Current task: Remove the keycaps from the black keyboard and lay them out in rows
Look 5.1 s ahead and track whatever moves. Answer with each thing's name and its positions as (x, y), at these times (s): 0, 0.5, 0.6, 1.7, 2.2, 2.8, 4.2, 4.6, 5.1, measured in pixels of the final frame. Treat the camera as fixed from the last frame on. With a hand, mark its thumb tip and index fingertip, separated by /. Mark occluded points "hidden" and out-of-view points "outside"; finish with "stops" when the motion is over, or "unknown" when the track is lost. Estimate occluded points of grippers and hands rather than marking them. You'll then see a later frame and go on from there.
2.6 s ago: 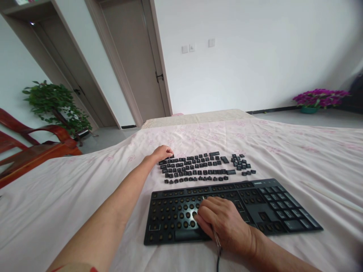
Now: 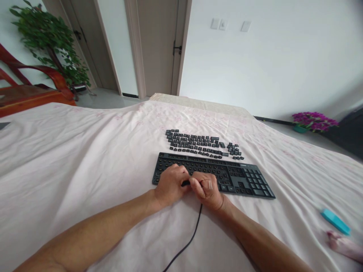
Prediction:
wire keycap puller: (209, 184) (203, 210) (212, 198) hidden (217, 170) (223, 156) (207, 165) stops
long black spacebar keycap: (185, 183) (185, 182) (186, 182) (187, 183) (188, 183) (192, 176) (189, 126) (189, 131) (188, 131)
left hand: (194, 184)/(191, 185) (193, 185)/(191, 182) (193, 185)/(191, 181) (194, 182)/(191, 183) (195, 190)/(190, 182) (190, 179)/(187, 174) (185, 127)/(186, 126) (185, 131)/(186, 130) (187, 130)/(186, 128)
right hand: (191, 178)/(193, 189) (186, 193)/(192, 199) (191, 183)/(195, 194) unknown

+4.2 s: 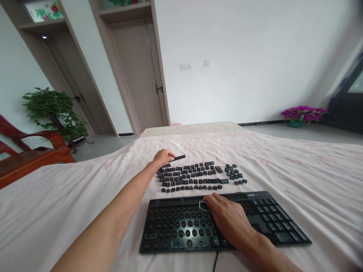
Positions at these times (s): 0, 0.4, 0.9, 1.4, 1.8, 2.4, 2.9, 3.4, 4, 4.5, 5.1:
black keyboard: (220, 220) (220, 220) (220, 220) (220, 220) (220, 220) (214, 219) (202, 218) stops
wire keycap puller: (204, 206) (204, 206) (203, 206) (203, 206) (226, 181) (269, 197) (244, 211) (204, 234) (207, 222) (210, 224) (216, 237)
left hand: (173, 160)/(175, 158) (175, 163)/(177, 162) (178, 161)/(177, 159) (176, 157)/(176, 159) (160, 174)/(164, 173) (151, 212)/(150, 196) (143, 209)/(145, 194) (183, 210)/(189, 210) (184, 219)/(191, 219) (191, 237)/(194, 232) (203, 242)/(197, 239)
right hand: (215, 207)/(207, 207) (214, 207)/(206, 207) (211, 205)/(206, 206) (209, 204)/(206, 206) (230, 183)/(230, 187) (269, 194)/(278, 204) (253, 187)/(259, 198) (200, 207)/(198, 213) (189, 223)/(194, 237) (191, 228)/(197, 243) (199, 233)/(202, 250)

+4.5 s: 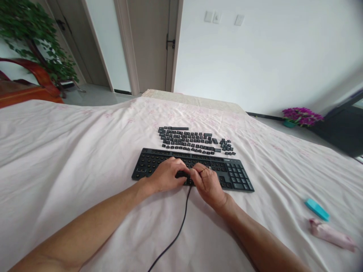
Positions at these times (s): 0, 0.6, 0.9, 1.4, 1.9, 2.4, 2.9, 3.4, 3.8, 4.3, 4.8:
wire keycap puller: (206, 171) (210, 178) (204, 181) (215, 166) (216, 168) (218, 173) (222, 170) (212, 175) (220, 166) stops
small black keycap: (189, 181) (189, 181) (190, 180) (193, 178) (193, 175) (193, 172) (194, 170) (190, 164) (189, 128) (193, 128) (191, 131)
left hand: (186, 177)/(189, 175) (195, 182)/(190, 180) (192, 181)/(188, 179) (195, 183)/(190, 180) (195, 176)/(189, 179) (192, 172)/(191, 177) (196, 169)/(193, 167) (192, 165)/(191, 162) (188, 126)/(188, 126) (194, 128)/(193, 128) (192, 128)/(190, 129)
right hand: (190, 170)/(192, 180) (197, 173)/(196, 184) (190, 175)/(192, 185) (200, 164)/(198, 178) (207, 163)/(202, 177) (207, 165)/(202, 176) (208, 163)/(203, 174) (201, 163)/(201, 173) (209, 160)/(208, 172) (212, 161)/(211, 172) (212, 161)/(212, 172)

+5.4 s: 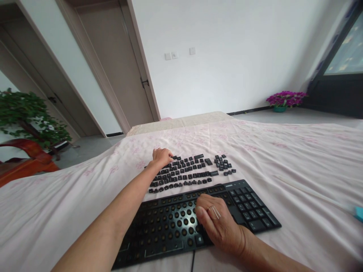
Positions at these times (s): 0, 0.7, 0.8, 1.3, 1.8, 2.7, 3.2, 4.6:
wire keycap puller: (214, 212) (218, 203) (219, 197) (213, 207) (209, 229) (214, 230) (216, 237) (175, 191)
small black keycap: (199, 240) (199, 240) (199, 240) (199, 240) (199, 240) (199, 240) (198, 237) (173, 200)
left hand: (172, 160)/(173, 158) (167, 151)/(164, 159) (165, 151)/(162, 158) (183, 231)/(189, 225) (196, 249)/(196, 238) (198, 240)/(198, 238) (200, 244)/(195, 235) (171, 207)/(170, 205)
right hand: (198, 207)/(203, 224) (206, 198)/(203, 215) (205, 192)/(203, 209) (199, 206)/(202, 226) (188, 227)/(196, 250) (199, 224)/(204, 250) (200, 227)/(205, 253) (178, 200)/(174, 202)

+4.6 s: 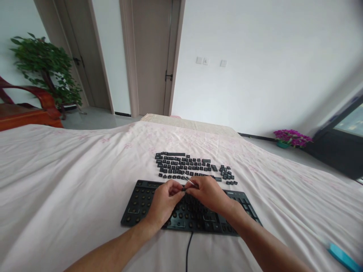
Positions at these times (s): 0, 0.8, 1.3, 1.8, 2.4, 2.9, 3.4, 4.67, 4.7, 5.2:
wire keycap puller: (190, 181) hidden hidden (205, 148) (221, 219) (217, 224) (214, 225) (231, 213) (231, 213) (224, 226)
small black keycap: (184, 188) (192, 156) stops
left hand: (185, 192)/(183, 190) (184, 200)/(190, 199) (184, 200)/(190, 200) (185, 200)/(189, 201) (188, 204)/(192, 204) (188, 205)/(191, 206) (207, 230)/(199, 227) (211, 235)/(207, 226) (211, 234)/(207, 226) (207, 228)/(207, 227)
right hand: (191, 189)/(187, 189) (196, 155)/(195, 155) (194, 155)/(195, 155) (201, 143)/(198, 153) (217, 197)/(214, 204) (210, 205)/(211, 218) (197, 219)/(200, 225) (211, 212)/(211, 227) (210, 212)/(210, 226) (198, 221)/(200, 227)

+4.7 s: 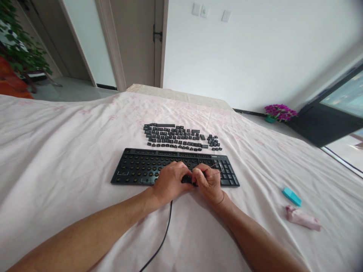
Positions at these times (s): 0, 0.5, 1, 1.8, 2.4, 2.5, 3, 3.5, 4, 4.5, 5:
wire keycap puller: (212, 168) (205, 178) (210, 178) (212, 167) (192, 161) (188, 162) (203, 128) hidden hidden hidden (205, 118)
small black keycap: (194, 182) hidden hidden (196, 180) (187, 165) (186, 166) (193, 130) (189, 125) (187, 128) stops
left hand: (194, 186)/(191, 180) (191, 181)/(191, 181) (192, 183)/(189, 180) (196, 180)/(192, 178) (187, 171)/(187, 157) (188, 169)/(186, 156) (175, 159)/(180, 156) (176, 160)/(180, 160) stops
right hand: (193, 169)/(193, 180) (182, 176)/(185, 181) (186, 174)/(189, 182) (202, 159)/(200, 176) (191, 160)/(191, 165) (188, 164)/(188, 166) (196, 130)/(195, 131) (191, 124)/(192, 125) (190, 126)/(190, 126) (189, 126)/(189, 126) (200, 111)/(197, 120)

